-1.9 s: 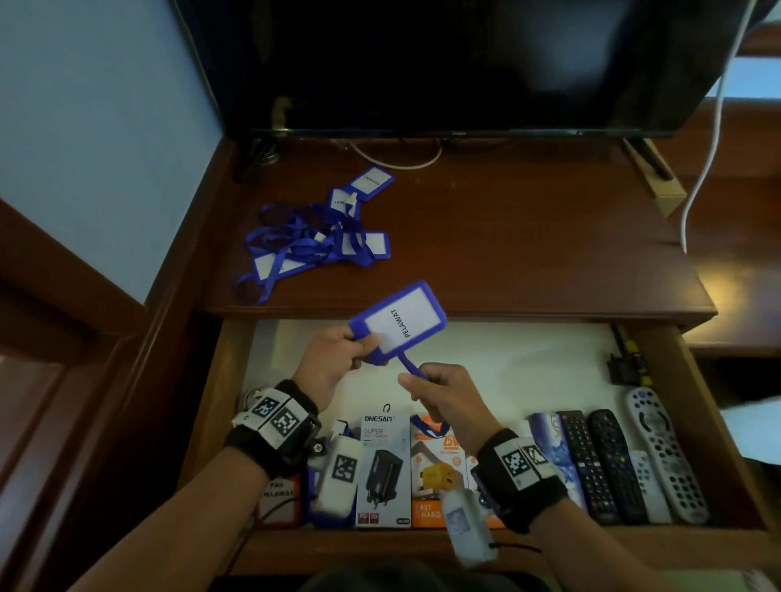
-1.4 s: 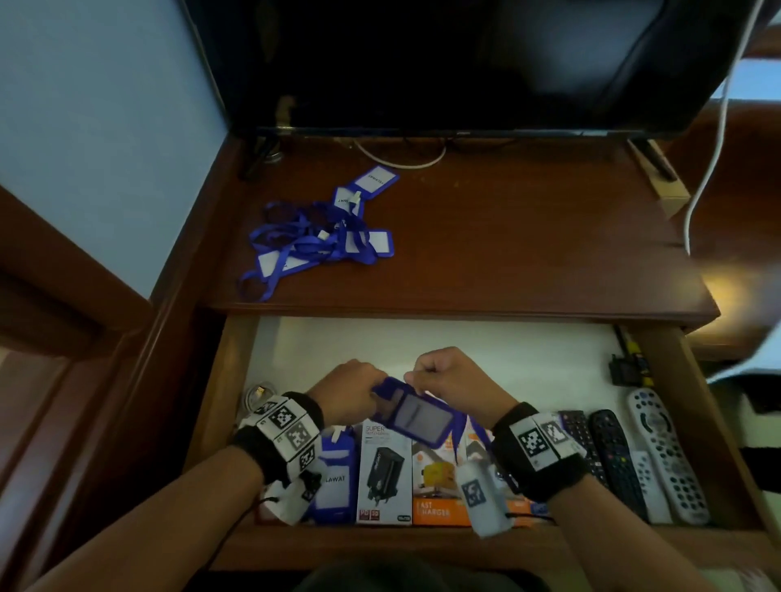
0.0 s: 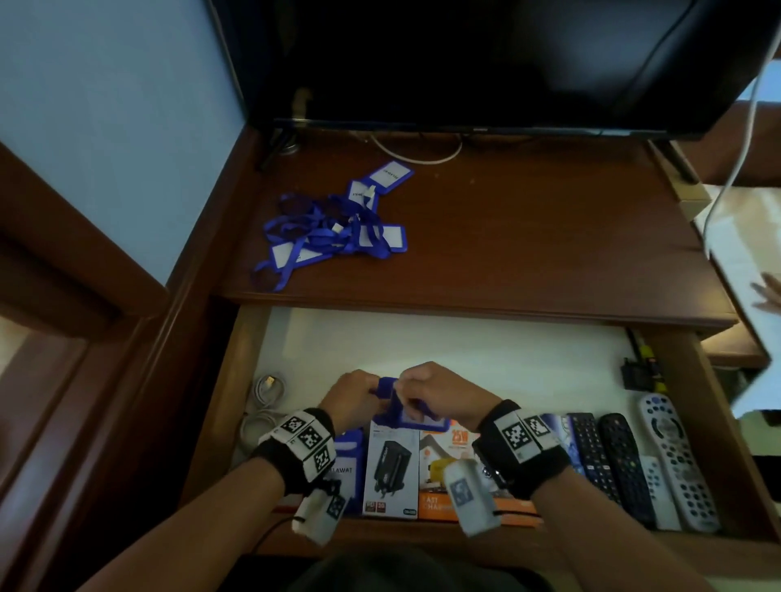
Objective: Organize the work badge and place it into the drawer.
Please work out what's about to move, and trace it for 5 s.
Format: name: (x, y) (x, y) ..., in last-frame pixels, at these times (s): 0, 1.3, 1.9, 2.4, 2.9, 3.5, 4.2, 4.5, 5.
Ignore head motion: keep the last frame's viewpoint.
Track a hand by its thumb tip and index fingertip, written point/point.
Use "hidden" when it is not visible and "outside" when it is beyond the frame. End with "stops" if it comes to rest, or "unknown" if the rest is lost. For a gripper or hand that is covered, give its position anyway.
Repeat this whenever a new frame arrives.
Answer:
blue badge holder with lanyard: (412, 413) (343, 350) (283, 460) (284, 483) (291, 476) stops
blue badge holder with lanyard: (382, 238) (382, 238) (378, 236) (410, 264) (451, 296) (499, 324) (569, 322) (551, 324) (465, 327)
blue badge holder with lanyard: (298, 253) (298, 253) (298, 253) (298, 253) (298, 253) (298, 253) (339, 346) (341, 347) (334, 344)
left hand: (384, 406)/(381, 411) (335, 367)/(340, 360) (258, 440)/(255, 447) (290, 441)/(287, 437) (326, 419)/(327, 377) (398, 324)/(387, 327) (282, 258)/(294, 256) (320, 280)/(326, 274) (424, 311)/(416, 326)
right hand: (395, 385)/(408, 407) (363, 383)/(356, 385) (394, 280)/(391, 237) (399, 320)/(428, 278) (472, 327)/(473, 314) (512, 331)/(528, 333) (576, 327)/(581, 322) (558, 332)/(564, 319) (474, 332)/(468, 336)

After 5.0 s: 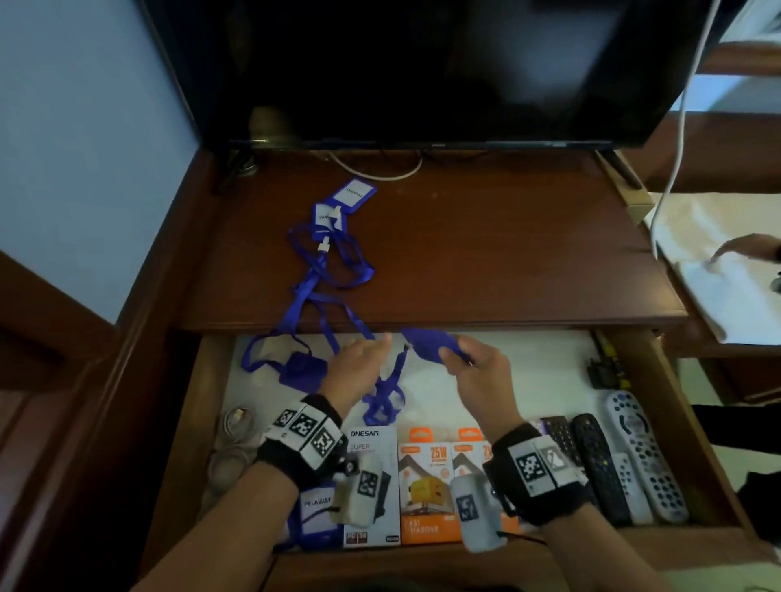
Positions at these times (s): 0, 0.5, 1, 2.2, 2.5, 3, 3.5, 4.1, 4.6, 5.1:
blue badge holder with lanyard: (433, 345) (375, 376) (247, 379) (131, 383) (150, 377) (202, 368) (346, 387) (345, 359) (363, 358) (364, 373)
blue badge holder with lanyard: (303, 371) (303, 371) (303, 371) (302, 374) (339, 230) (393, 253) stops
left hand: (392, 332)/(386, 346) (378, 371)/(373, 348) (253, 369)/(244, 349) (164, 376)/(143, 358) (183, 363)/(167, 344) (229, 352)/(220, 333) (366, 382)/(380, 352) (359, 352)/(363, 323) (360, 340)/(352, 314) (336, 347)/(349, 338)
right hand: (443, 350)/(438, 354) (423, 392)/(397, 374) (379, 385)/(367, 391) (315, 376)/(311, 374) (342, 239)/(339, 229) (400, 291)/(395, 285) (393, 310)/(362, 325) (356, 340)/(354, 348) (381, 360)/(374, 364) (380, 362)/(387, 368)

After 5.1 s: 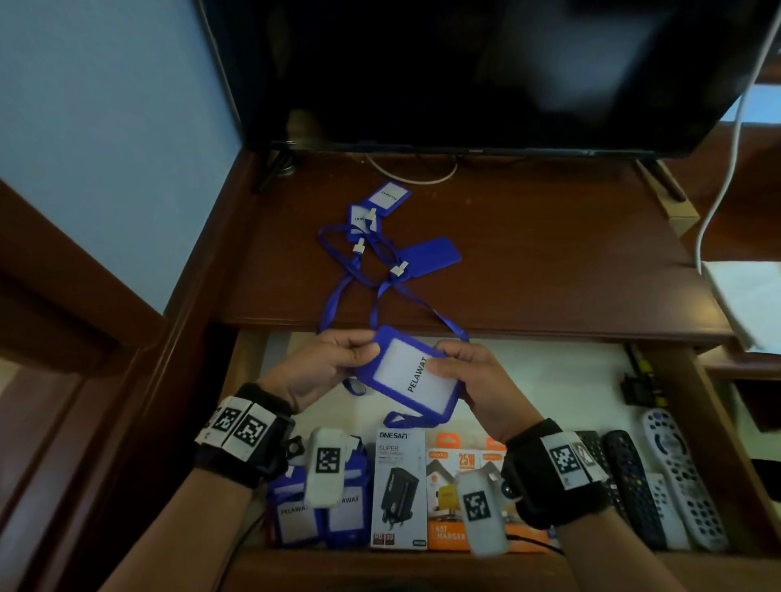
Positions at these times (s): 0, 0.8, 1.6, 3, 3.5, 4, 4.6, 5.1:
blue badge holder with lanyard: (412, 375) (411, 356) (398, 390) (392, 400) (389, 357) (398, 468) (391, 382) (289, 505)
left hand: (377, 348)/(387, 339) (385, 357)/(388, 359) (391, 375)/(373, 386) (382, 387)/(381, 382) (372, 353)/(370, 368) (388, 428)/(378, 429) (372, 380)/(384, 368) (299, 458)/(285, 460)
right hand: (421, 365)/(427, 372) (425, 365)/(427, 378) (416, 392)/(417, 392) (433, 374)/(423, 385) (393, 404)/(400, 424) (403, 404)/(410, 415) (384, 393)/(385, 405) (421, 287)/(416, 285)

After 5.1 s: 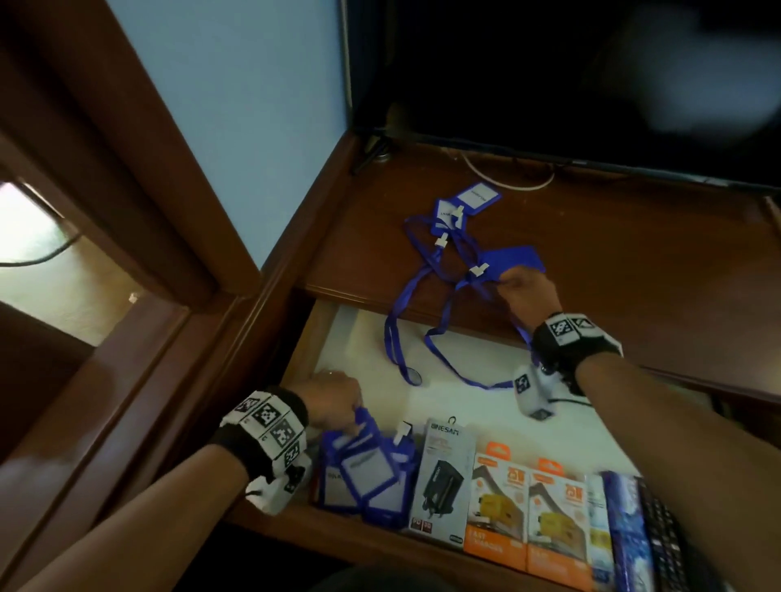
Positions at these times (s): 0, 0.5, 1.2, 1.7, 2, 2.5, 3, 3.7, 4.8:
blue badge holder with lanyard: (365, 465) (365, 478) (389, 488) (386, 499) stops
blue badge holder with lanyard: (512, 262) (522, 275) (547, 319) (554, 329) (572, 358) (531, 379) (521, 428) (506, 361) (508, 371)
left hand: (358, 429)/(345, 428) (366, 442)/(353, 442) (415, 454)/(416, 412) (453, 461)/(447, 396) (456, 457)/(444, 428) (525, 356)/(515, 364) (529, 401)/(537, 392) (488, 333)/(492, 321) (473, 374)/(474, 371)
right hand: (502, 291)/(496, 289) (515, 300)/(524, 267) (550, 348)/(554, 314) (569, 344)/(564, 328) (574, 360)/(576, 367) (533, 373)/(520, 362) (542, 358)/(524, 367) (510, 369)/(508, 381) (519, 381)/(529, 405)

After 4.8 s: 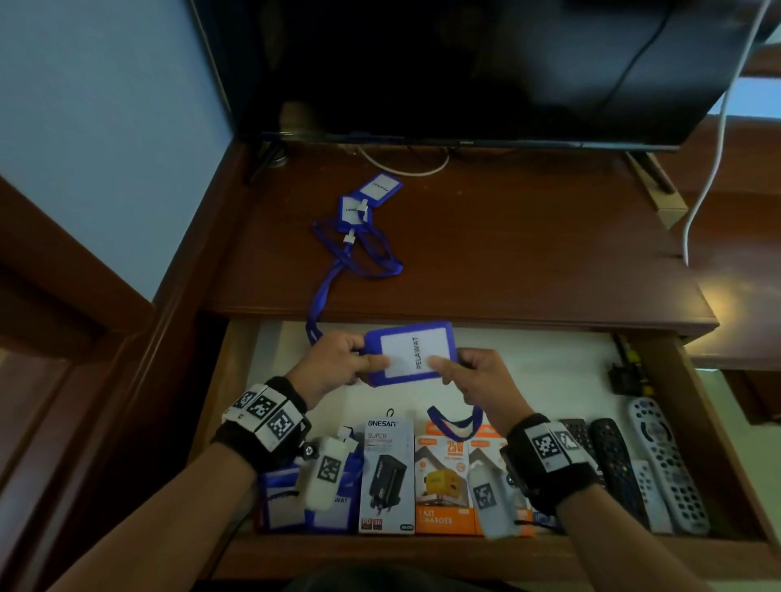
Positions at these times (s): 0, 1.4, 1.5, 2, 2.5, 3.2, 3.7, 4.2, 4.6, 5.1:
blue badge holder with lanyard: (411, 353) (420, 360) (413, 337) (395, 374) (394, 421) (317, 382) (269, 497) (274, 501) stops
blue badge holder with lanyard: (354, 211) (354, 211) (354, 211) (354, 211) (354, 211) (354, 211) (354, 211) (353, 219) (360, 257) (383, 283)
blue badge holder with lanyard: (379, 188) (379, 188) (379, 188) (379, 188) (379, 188) (379, 188) (379, 188) (377, 190) (370, 218) (378, 239)
left hand: (387, 362)/(388, 359) (395, 374)/(408, 362) (390, 356)/(397, 349) (377, 381)/(360, 390) (355, 404)/(373, 399) (279, 385)/(291, 366) (257, 459)/(249, 466) (274, 456)/(285, 436) (333, 335)/(336, 290) (362, 322)/(370, 271)
right hand: (430, 359)/(443, 380) (419, 373)/(425, 382) (412, 365)/(413, 382) (387, 409)/(400, 420) (381, 365)/(389, 380) (324, 357)/(321, 368) (317, 292)/(319, 275) (351, 314)/(354, 314) (370, 315)/(371, 301) (467, 321)/(462, 314)

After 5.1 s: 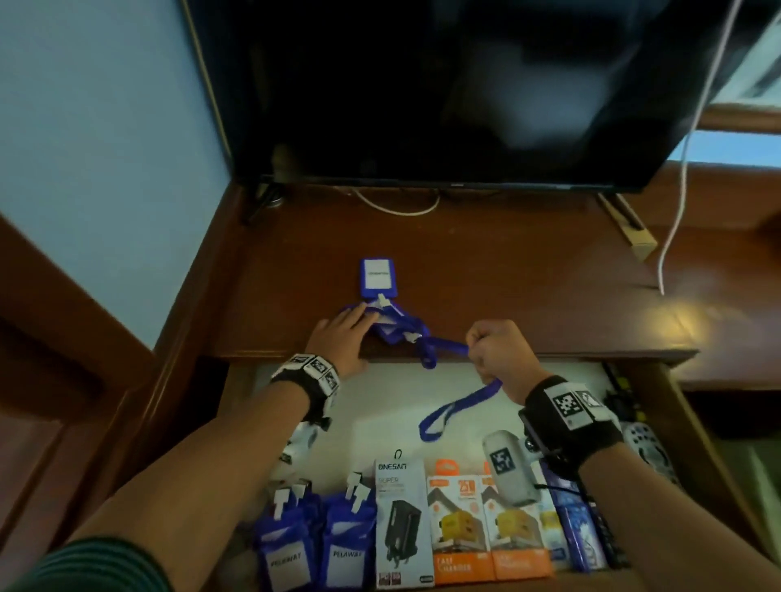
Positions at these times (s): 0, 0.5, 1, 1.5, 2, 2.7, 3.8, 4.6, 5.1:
blue badge holder with lanyard: (386, 321) (315, 309) (456, 397) (436, 395) (432, 414) (441, 437) (431, 421) (419, 360) (397, 339)
left hand: (368, 361)/(374, 310) (375, 353)/(337, 297) (484, 437)/(483, 382) (457, 427)/(453, 380) (455, 451)/(443, 376) (467, 472)/(444, 419) (419, 417)/(414, 389) (405, 372)/(410, 371) (388, 357)/(391, 355)
right hand: (479, 360)/(476, 354) (552, 347)/(548, 335) (558, 378)/(556, 360) (503, 394)/(502, 360) (441, 413)/(436, 412) (446, 409)/(465, 429) (446, 414)/(451, 426) (439, 411)/(446, 426) (429, 409)/(425, 428)

